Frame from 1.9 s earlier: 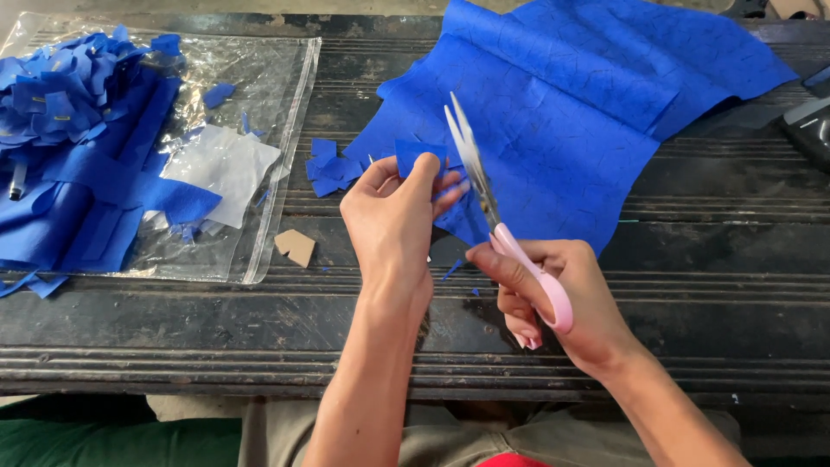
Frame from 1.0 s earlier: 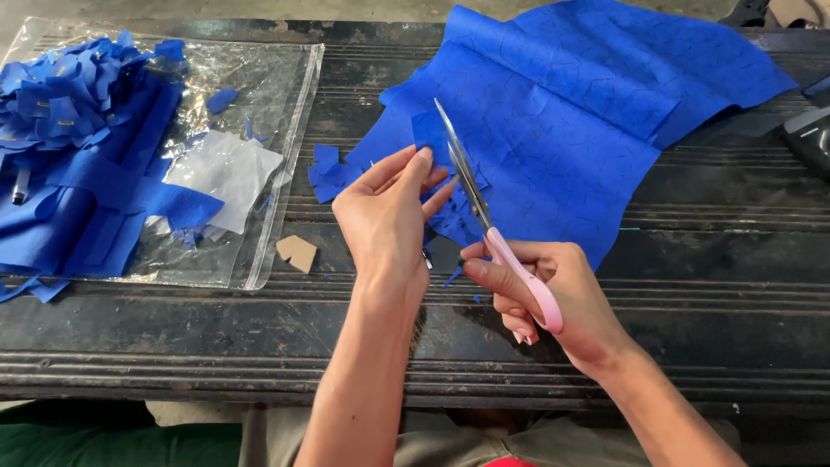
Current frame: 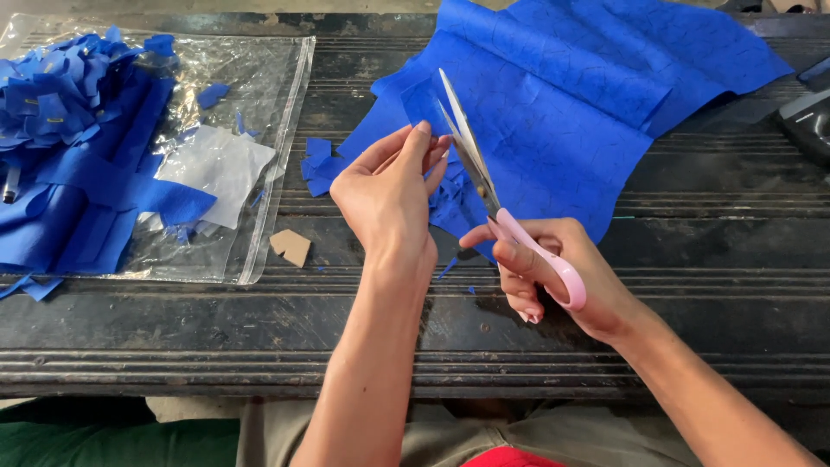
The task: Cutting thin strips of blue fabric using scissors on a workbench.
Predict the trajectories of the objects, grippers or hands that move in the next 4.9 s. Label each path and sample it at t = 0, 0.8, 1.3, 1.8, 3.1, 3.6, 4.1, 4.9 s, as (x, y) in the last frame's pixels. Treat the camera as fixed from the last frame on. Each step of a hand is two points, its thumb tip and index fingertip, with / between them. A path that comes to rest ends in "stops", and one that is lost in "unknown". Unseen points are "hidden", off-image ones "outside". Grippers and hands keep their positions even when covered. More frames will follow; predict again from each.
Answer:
small blue fabric piece: (425, 109) (440, 112) (439, 110) (441, 111) (441, 111) (437, 125) (451, 128) (456, 133)
left hand: (425, 123)/(425, 130) (444, 131)/(442, 136) (442, 129)/(442, 134) (444, 129)/(444, 134) (453, 130)/(445, 133) (439, 143)/(425, 129) (454, 140)/(451, 141) (461, 143)/(453, 142)
right hand: (492, 243)/(461, 249) (494, 240)/(464, 252) (494, 240)/(464, 254) (495, 229)/(477, 265) (469, 242)/(509, 279) (495, 241)/(487, 266) stops

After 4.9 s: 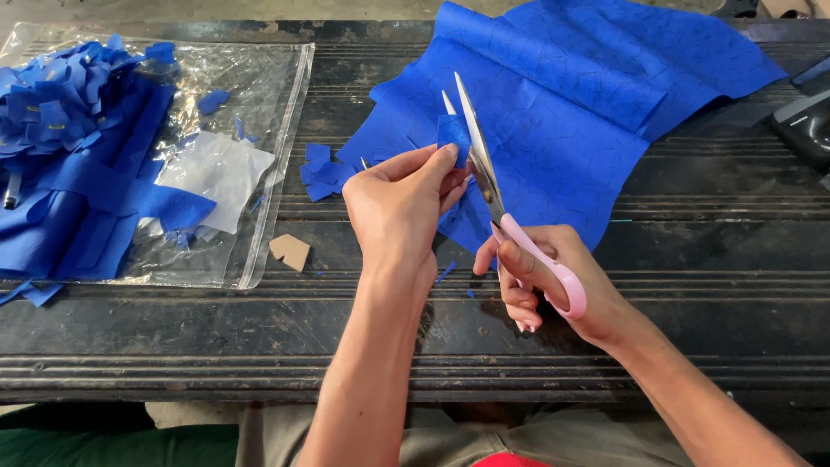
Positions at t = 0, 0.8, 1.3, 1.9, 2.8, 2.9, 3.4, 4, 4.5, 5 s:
small blue fabric piece: (453, 137) (455, 140) (453, 139) (452, 138) (437, 111) (435, 110) (432, 111) (447, 129) (449, 133) (451, 135)
left hand: (458, 147)/(450, 146) (459, 149)/(453, 148) (459, 150)/(452, 149) (459, 148)/(448, 148) (432, 124)/(411, 116) (430, 125)/(417, 123) (429, 117)/(421, 112) (453, 137)/(441, 138) stops
right hand: (495, 239)/(481, 272) (496, 239)/(486, 274) (490, 241)/(494, 277) (481, 247)/(499, 282) (496, 242)/(487, 278) (495, 244)/(487, 278) (491, 242)/(484, 280) (494, 235)/(488, 278) (497, 236)/(493, 278) (502, 236)/(498, 279)

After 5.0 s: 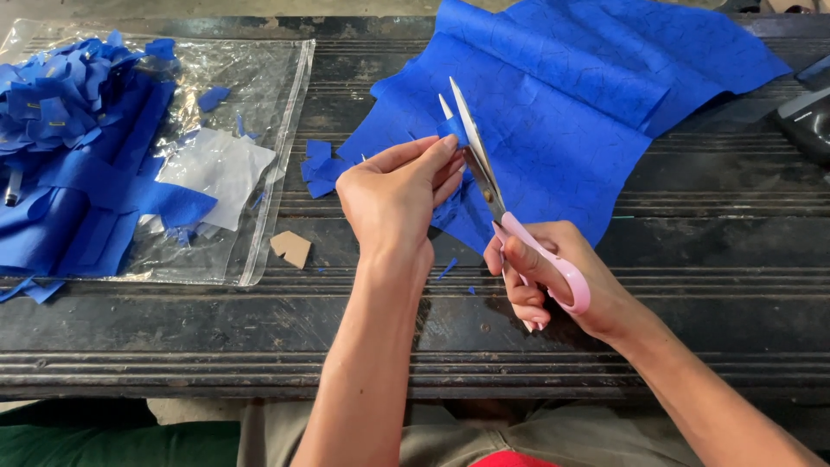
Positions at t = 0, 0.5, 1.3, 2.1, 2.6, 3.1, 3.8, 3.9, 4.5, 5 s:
pink-handled scissors: (497, 206) (496, 206) (495, 205) (496, 208) (496, 207) (496, 208) (496, 190) (487, 176) (513, 123) (508, 94)
small blue fabric piece: (451, 132) (452, 131) (433, 113) (447, 128) (450, 127) (449, 130) (436, 107) (430, 112) (438, 127) (456, 149)
left hand: (453, 140)/(443, 141) (458, 137)/(446, 140) (423, 112)/(420, 112) (448, 129)/(443, 126) (448, 128)/(443, 126) (449, 128)/(444, 125) (428, 124)/(417, 113) (421, 125)/(411, 128) (437, 135)/(430, 125) (446, 141)/(447, 143)
right hand: (502, 234)/(499, 277) (495, 233)/(498, 275) (505, 238)/(497, 281) (508, 242)/(498, 283) (505, 239)/(499, 278) (496, 237)/(501, 277) (491, 221)/(488, 268) (483, 216)/(469, 246) (478, 199)/(475, 168) (454, 160)/(476, 127)

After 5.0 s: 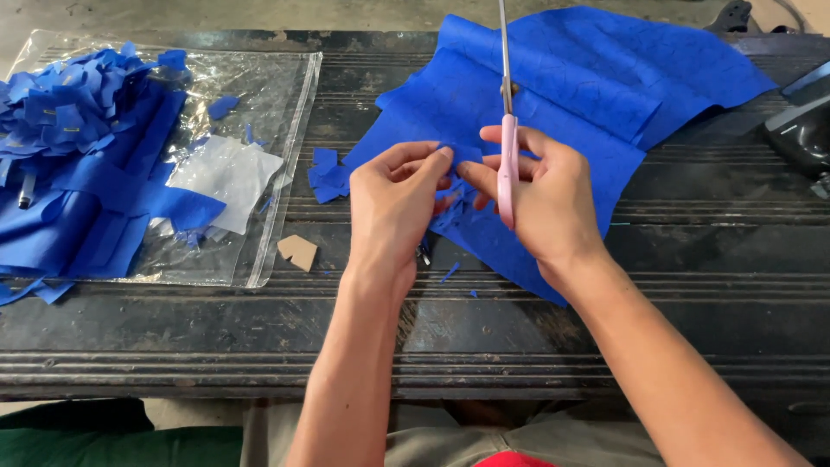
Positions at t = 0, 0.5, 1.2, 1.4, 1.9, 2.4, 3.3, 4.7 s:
pink-handled scissors: (508, 106) (491, 137) (501, 196) (497, 204) (499, 208) (502, 214) (512, 213) (504, 196)
small blue fabric piece: (459, 157) (449, 145) (451, 135) (454, 139) (458, 145) (459, 146) (378, 167) (351, 174)
left hand: (450, 150)/(450, 152) (449, 145)/(437, 138) (452, 133)/(435, 134) (458, 140)/(451, 140) (463, 146)/(451, 147) (465, 148)/(453, 149) (367, 183)/(379, 167) (436, 180)/(442, 150)
right hand: (458, 167)/(478, 137) (460, 192)/(468, 170) (500, 221)/(466, 234) (495, 233)/(460, 239) (498, 230)/(465, 249) (504, 241)/(477, 262) (504, 247)/(486, 257) (475, 248)/(476, 250)

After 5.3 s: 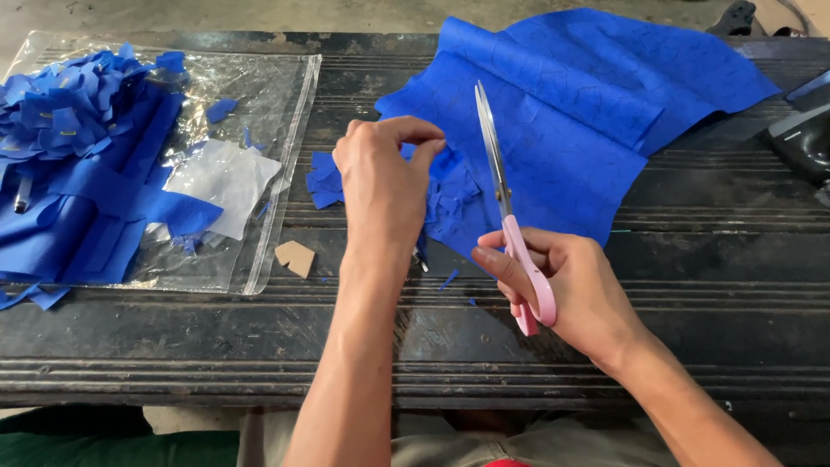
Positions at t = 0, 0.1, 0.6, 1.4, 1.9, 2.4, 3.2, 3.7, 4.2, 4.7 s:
pink-handled scissors: (504, 205) (505, 202) (484, 223) (545, 124) (500, 185) (490, 217) stops
small blue fabric rectangle: (436, 158) (437, 158) (438, 161) (482, 173) (439, 145) (448, 138) (457, 142) stops
left hand: (438, 141)/(445, 139) (429, 136)/(436, 134) (445, 158)/(429, 140) (468, 179)/(464, 166) (439, 156)/(429, 153) (450, 144)/(438, 147) (458, 147)/(448, 150) stops
right hand: (478, 250)/(478, 259) (476, 250)/(475, 254) (467, 277)/(467, 269) (500, 180)/(507, 162) (475, 220)/(485, 252) (479, 248)/(453, 262) (494, 243)/(462, 257) (500, 239)/(467, 262) (495, 246)/(470, 268) (492, 251)/(473, 274)

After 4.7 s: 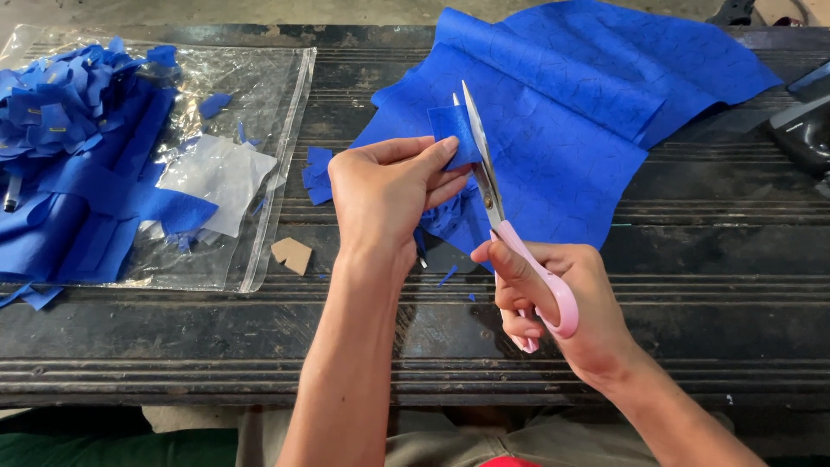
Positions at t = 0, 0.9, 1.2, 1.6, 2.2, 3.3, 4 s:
small blue fabric rectangle: (454, 135) (449, 140) (450, 141) (435, 139) (441, 147) (445, 150) (443, 154)
left hand: (459, 140)/(447, 144) (454, 146)/(439, 148) (453, 148)/(441, 151) (422, 152)/(428, 149) (450, 148)/(438, 143) (461, 150)/(453, 152) (457, 152)/(455, 155)
right hand: (492, 248)/(472, 271) (480, 257)/(470, 281) (481, 252)/(477, 275) (485, 250)/(458, 264) (486, 259)/(457, 263) (494, 258)/(466, 270) (490, 265)/(472, 281)

